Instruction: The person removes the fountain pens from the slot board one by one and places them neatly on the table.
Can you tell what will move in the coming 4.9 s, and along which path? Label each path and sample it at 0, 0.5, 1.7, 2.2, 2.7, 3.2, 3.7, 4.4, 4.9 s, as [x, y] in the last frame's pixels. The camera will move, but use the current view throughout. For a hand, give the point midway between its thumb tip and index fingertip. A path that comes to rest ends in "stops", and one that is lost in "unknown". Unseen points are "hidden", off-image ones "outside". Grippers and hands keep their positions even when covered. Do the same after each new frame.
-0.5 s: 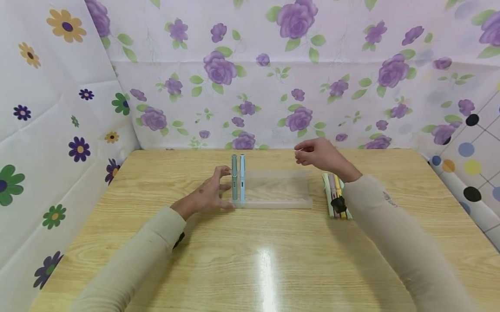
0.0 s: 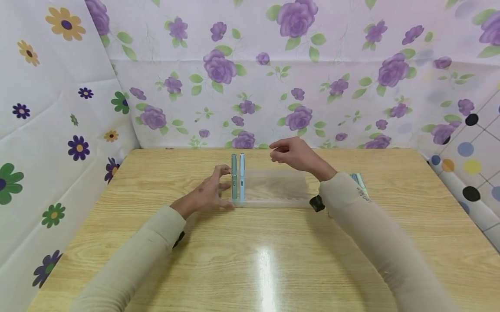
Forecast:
light blue fountain pen: [242, 178] [242, 178] [259, 172] [288, 166] [314, 167] [341, 167] [367, 178] [377, 192] [375, 196]
right hand: [267, 151] [248, 155] [259, 147] [284, 140] [306, 141] [331, 141] [355, 151] [364, 167] [361, 174]

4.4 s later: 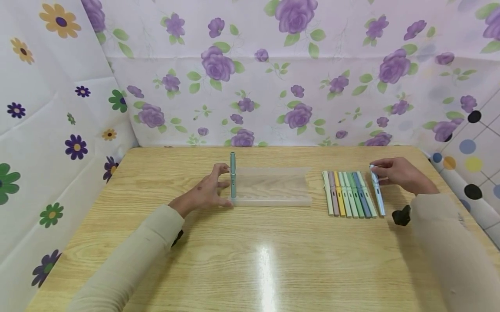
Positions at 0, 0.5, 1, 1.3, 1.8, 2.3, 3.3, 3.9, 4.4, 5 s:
gray-green fountain pen: [234, 176] [234, 176] [234, 176] [234, 176] [234, 176] [234, 176] [234, 176] [240, 175] [282, 170] [341, 167]
right hand: [364, 165] [361, 172] [358, 172] [361, 160] [328, 144] [280, 153] [232, 156] [241, 156] [281, 145] [331, 142]

